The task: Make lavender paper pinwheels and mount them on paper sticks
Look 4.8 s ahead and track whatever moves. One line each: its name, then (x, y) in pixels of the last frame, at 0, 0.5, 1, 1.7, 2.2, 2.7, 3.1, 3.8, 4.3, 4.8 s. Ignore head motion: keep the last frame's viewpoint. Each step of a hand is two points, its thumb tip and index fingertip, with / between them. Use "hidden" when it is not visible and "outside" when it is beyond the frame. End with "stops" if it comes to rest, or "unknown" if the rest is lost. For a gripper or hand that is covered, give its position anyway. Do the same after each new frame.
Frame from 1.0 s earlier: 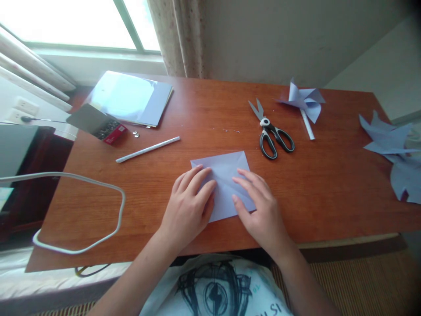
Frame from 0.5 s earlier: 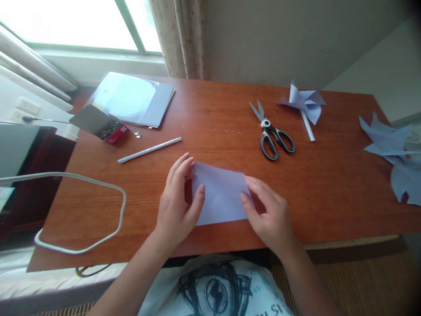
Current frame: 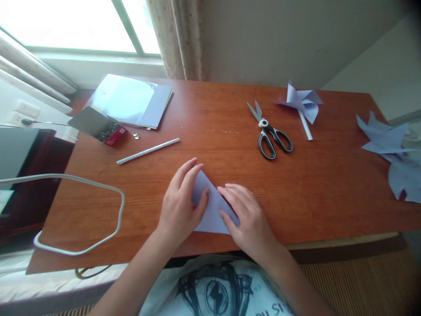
square lavender paper sheet: (212, 208) (211, 221) (212, 225) (213, 224) (212, 224) (236, 202) (243, 194) (247, 163) (258, 160) (242, 170)
left hand: (205, 188)/(204, 166) (211, 192)/(215, 177) (210, 191)/(213, 176) (209, 190)/(212, 183) (205, 190)/(212, 182) (233, 193)/(230, 196) (234, 182)/(226, 193) (225, 167)/(226, 172) (226, 177)/(227, 181) (234, 172)/(234, 171)
right hand: (222, 211)/(216, 189) (221, 213)/(222, 196) (226, 210)/(225, 212) (235, 208)/(231, 212) (226, 217)/(227, 222) (246, 189)/(241, 194) (271, 158)/(271, 161) (269, 151)/(279, 135) (271, 152)/(283, 139) (253, 161)/(261, 143)

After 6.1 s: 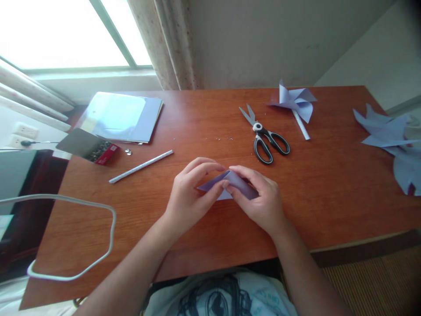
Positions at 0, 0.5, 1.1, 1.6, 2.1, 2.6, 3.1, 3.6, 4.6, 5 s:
square lavender paper sheet: (230, 183) (232, 193) (245, 185) (243, 182) (236, 200) (231, 206) (232, 205) (236, 201) (234, 199) (232, 195)
left hand: (226, 183)/(226, 174) (226, 183)/(226, 182) (232, 186)/(228, 184) (229, 183)/(221, 181) (231, 194)/(229, 198) (230, 195)/(231, 199) (231, 195)/(231, 199) (234, 194)/(231, 196) (230, 189)/(230, 195) (228, 185)/(225, 193)
right hand: (229, 187)/(229, 172) (236, 183)/(231, 180) (257, 169)/(256, 169) (257, 168)/(256, 167) (239, 180)/(239, 183) (232, 186)/(232, 191) (232, 185)/(233, 190) (238, 181)/(239, 186) (237, 182)/(237, 187) (235, 182)/(235, 187)

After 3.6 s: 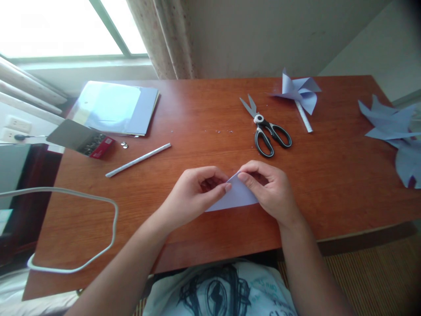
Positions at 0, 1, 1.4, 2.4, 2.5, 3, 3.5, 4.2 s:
square lavender paper sheet: (236, 195) (234, 193) (232, 189) (217, 175) (218, 174) (225, 152) (212, 158) (212, 158)
left hand: (234, 187)/(231, 189) (230, 182)/(230, 189) (227, 178)/(224, 186) (210, 163)/(205, 169) (211, 162)/(205, 166) (216, 160)/(208, 161) (220, 163)/(218, 168) (221, 162)/(218, 170)
right hand: (238, 175)/(238, 179) (237, 176)/(237, 180) (235, 175)/(235, 181) (233, 176)/(239, 187) (235, 175)/(240, 186) (229, 179)/(230, 179) (233, 179)/(232, 185) (263, 137)/(272, 135)

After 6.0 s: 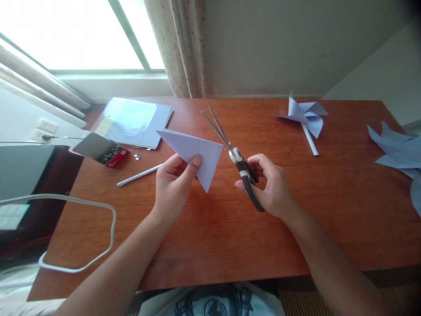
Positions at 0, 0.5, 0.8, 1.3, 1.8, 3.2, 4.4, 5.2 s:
black-and-white handled scissors: (237, 160) (239, 162) (240, 161) (239, 161) (240, 161) (247, 156) (240, 163) (241, 162)
left hand: (201, 159)/(202, 156) (198, 160)/(199, 162) (200, 160)/(200, 167) (202, 161)/(201, 168) (202, 161)/(201, 169) (201, 161)/(201, 166) (202, 163)/(202, 170) (203, 163)/(202, 170)
right hand: (234, 183)/(246, 173) (236, 182)/(249, 166) (238, 181)/(250, 165) (239, 181)/(251, 164) (239, 180)/(250, 163) (242, 177)/(256, 164) (236, 184)/(251, 162) (237, 183)/(251, 161)

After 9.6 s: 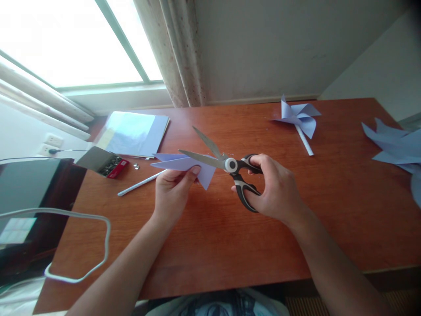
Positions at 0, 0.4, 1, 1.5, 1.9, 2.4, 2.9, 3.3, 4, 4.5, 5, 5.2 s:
square lavender paper sheet: (193, 165) (194, 166) (194, 165) (193, 162) (193, 163) (203, 165) (208, 167) (205, 164) (216, 170) (210, 174) (205, 173) (199, 171)
black-and-white handled scissors: (234, 167) (234, 168) (236, 165) (240, 163) (250, 150) (261, 149) (259, 154) stops
left hand: (199, 168)/(199, 174) (200, 169)/(199, 174) (200, 169)/(199, 174) (198, 167)/(199, 167) (199, 166)/(199, 168) (206, 171)/(209, 170) (210, 172)/(213, 180) (211, 180)/(215, 184) (217, 188)/(218, 194) (211, 178)/(220, 165) (205, 171)/(205, 166) (199, 168)/(200, 165)
right hand: (235, 186)/(246, 165) (237, 187)/(247, 165) (236, 185)/(248, 164) (245, 176)/(247, 187) (248, 166)/(259, 164) (266, 162)/(272, 156) (244, 165)/(247, 153) (200, 174)/(206, 150) (209, 176)/(208, 156) (223, 166)/(214, 156) (228, 175)/(223, 149) (233, 171)/(214, 162)

